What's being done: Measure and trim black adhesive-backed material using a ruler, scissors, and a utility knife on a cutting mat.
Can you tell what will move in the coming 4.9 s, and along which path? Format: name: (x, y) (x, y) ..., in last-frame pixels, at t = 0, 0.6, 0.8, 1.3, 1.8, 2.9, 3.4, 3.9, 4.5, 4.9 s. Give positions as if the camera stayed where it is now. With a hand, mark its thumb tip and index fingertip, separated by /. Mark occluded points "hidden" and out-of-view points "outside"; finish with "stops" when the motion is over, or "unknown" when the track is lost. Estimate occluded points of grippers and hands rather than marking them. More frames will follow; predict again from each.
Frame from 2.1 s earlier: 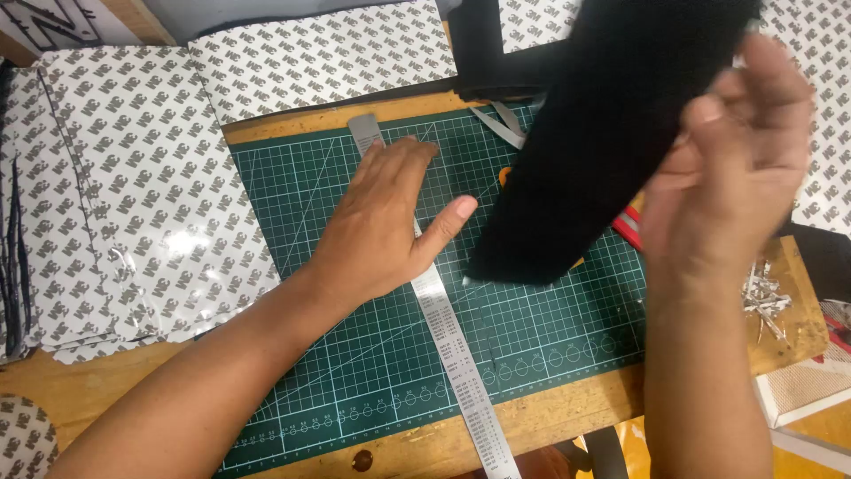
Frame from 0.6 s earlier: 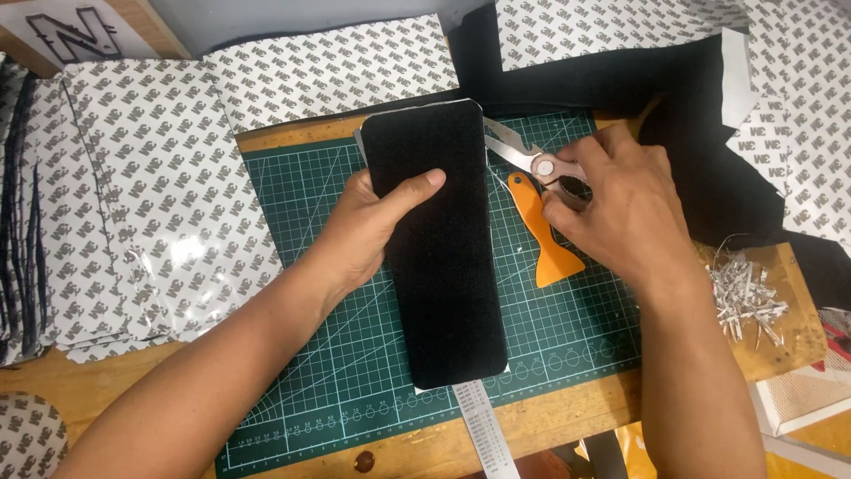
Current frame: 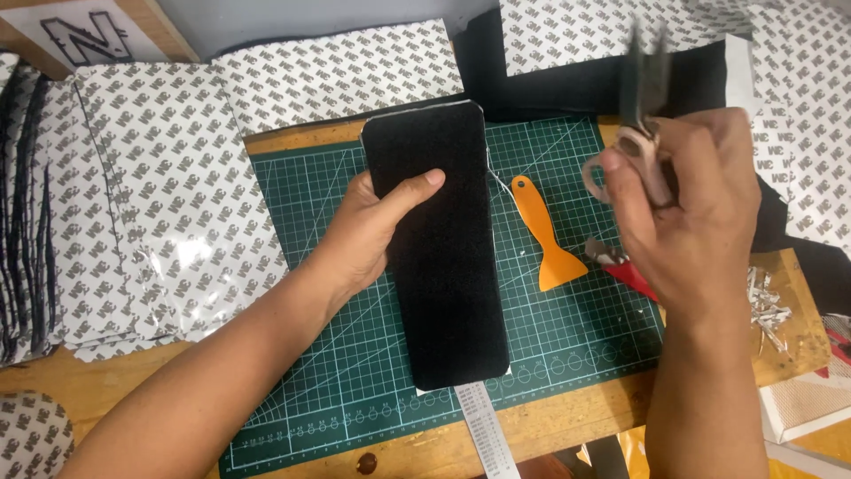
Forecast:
black adhesive-backed panel: (440, 246) (420, 226) (408, 213) (401, 208) (388, 201) (437, 250) stops
beige-handled scissors: (641, 146) (553, 181) (516, 171) (556, 130) (514, 191) (498, 196) (497, 192) stops
left hand: (439, 181)/(443, 178) (409, 152)/(411, 154) (391, 135)/(367, 155) (381, 116)/(373, 119) (357, 93)/(348, 111) (429, 142)/(427, 152) (433, 146)/(435, 144) stops
right hand: (609, 149)/(639, 140) (554, 198)/(523, 167) (582, 188)/(511, 173) (573, 226)/(540, 127) (530, 268)/(488, 201) (503, 276)/(473, 208) (493, 266)/(474, 205) (489, 259)/(471, 198) (485, 264)/(463, 203) (482, 259)/(463, 204)

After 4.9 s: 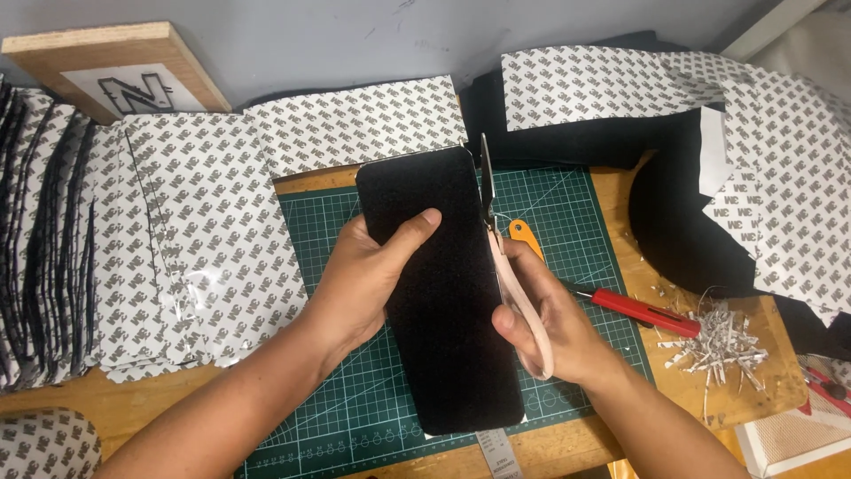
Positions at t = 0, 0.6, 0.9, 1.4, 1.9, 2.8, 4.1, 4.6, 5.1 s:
black adhesive-backed panel: (443, 290) (444, 289) (444, 289) (444, 288) (438, 272) (441, 288) (434, 281) (430, 274) (432, 274)
beige-handled scissors: (496, 246) (494, 244) (493, 244) (494, 244) (501, 242) (495, 252) (495, 245) (548, 233) (561, 231)
left hand: (440, 209)/(442, 203) (440, 208)/(442, 202) (441, 210)/(444, 204) (444, 210)/(446, 204) (433, 204)/(435, 196) (442, 213)/(444, 205) (439, 212)/(441, 204) (428, 219)/(430, 218) (430, 219)/(436, 217)
right hand: (483, 309)/(467, 254) (490, 304)/(473, 254) (493, 300)/(474, 256) (496, 292)/(474, 261) (510, 288)/(478, 248) (492, 303)/(470, 260) (498, 291)/(480, 267) (563, 279)/(563, 215) (556, 287)/(574, 213)

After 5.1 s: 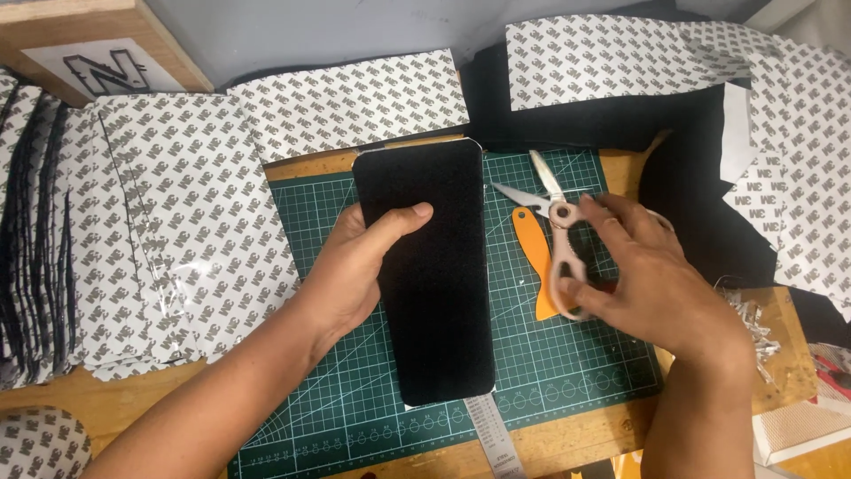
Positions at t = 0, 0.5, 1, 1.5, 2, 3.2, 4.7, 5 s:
black adhesive-backed panel: (431, 271) (446, 286) (455, 299) (465, 307) (466, 316) (423, 219) (431, 306) (428, 324)
left hand: (428, 213)/(435, 209) (444, 225)/(452, 228) (456, 236)/(470, 229) (468, 247)/(483, 236) (471, 255)/(485, 241) (378, 174)/(391, 162) (460, 273)/(471, 267) (476, 270)/(476, 246)
right hand: (562, 281)/(583, 202) (533, 260)/(536, 206) (512, 256)/(519, 220) (537, 234)/(534, 233) (534, 236)/(532, 245) (525, 256)/(511, 213) (566, 247)/(534, 225) (517, 291)/(514, 225)

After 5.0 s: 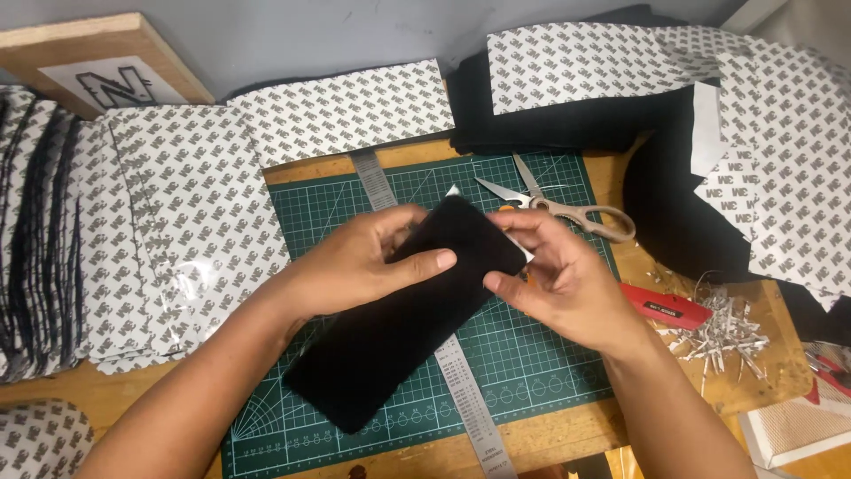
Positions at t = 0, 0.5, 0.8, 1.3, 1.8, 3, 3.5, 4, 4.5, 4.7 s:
black adhesive-backed panel: (407, 313) (362, 331) (344, 334) (339, 337) (327, 353) (306, 413) stops
beige-handled scissors: (548, 209) (548, 209) (547, 213) (545, 212) (555, 220) (440, 279) (445, 271) (473, 253) (502, 232) (493, 240)
left hand: (448, 259)/(452, 239) (397, 254)/(407, 249) (392, 255)/(405, 254) (402, 267)/(385, 206) (402, 267)/(392, 217) (413, 272)/(407, 276) (377, 241)/(378, 238) (377, 236)/(391, 231) (411, 282)/(416, 277) (430, 311)/(440, 313)
right hand: (494, 283)/(490, 220) (606, 236)/(585, 221) (540, 264)/(572, 210) (548, 263)/(571, 205) (587, 273)/(585, 220) (469, 301)/(471, 261) (474, 315)/(483, 254) (487, 303)/(526, 222) (534, 265)/(534, 222) (518, 273)/(535, 207)

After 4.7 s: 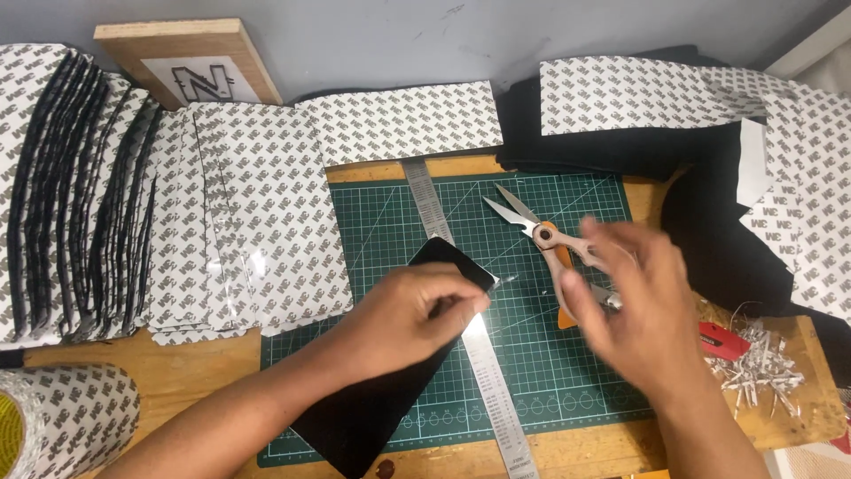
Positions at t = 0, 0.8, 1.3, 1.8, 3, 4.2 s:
left hand: (480, 310)/(486, 314) (493, 327)/(495, 330) (486, 308)/(460, 325) (478, 291)/(460, 305) (458, 266)/(463, 261) (456, 284)/(431, 240)
right hand: (564, 283)/(586, 221) (681, 355)/(669, 314) (792, 341)/(790, 367) (805, 370)/(803, 340) (531, 221)/(531, 215) (554, 296)/(570, 258)

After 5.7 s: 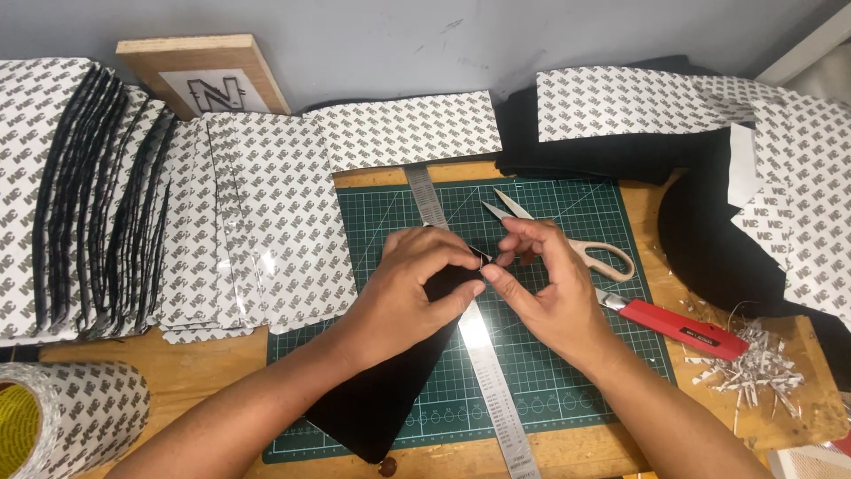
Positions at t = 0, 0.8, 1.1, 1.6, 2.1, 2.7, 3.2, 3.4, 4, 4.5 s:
black adhesive-backed panel: (396, 359) (396, 359) (396, 359) (396, 359) (396, 359) (396, 359) (391, 353) (383, 351) (379, 362) (372, 371)
beige-handled scissors: (548, 242) (548, 242) (548, 242) (548, 242) (548, 242) (548, 242) (548, 242) (545, 243) (565, 249) (543, 255)
left hand: (475, 291)/(479, 264) (469, 279)/(475, 273) (470, 276)/(479, 270) (463, 257)/(477, 239) (456, 260)/(432, 219) (458, 278)/(424, 232) (439, 253)/(414, 201) (428, 246)/(413, 208) (431, 233)/(446, 212) (406, 260)/(414, 232)
right hand: (489, 271)/(506, 221) (496, 266)/(508, 219) (491, 281)/(487, 256) (554, 243)/(549, 247) (573, 223)/(599, 259) (750, 398)/(751, 347) (550, 294)/(569, 245) (528, 278)/(552, 234) (550, 265)/(550, 235) (535, 289)/(520, 216)

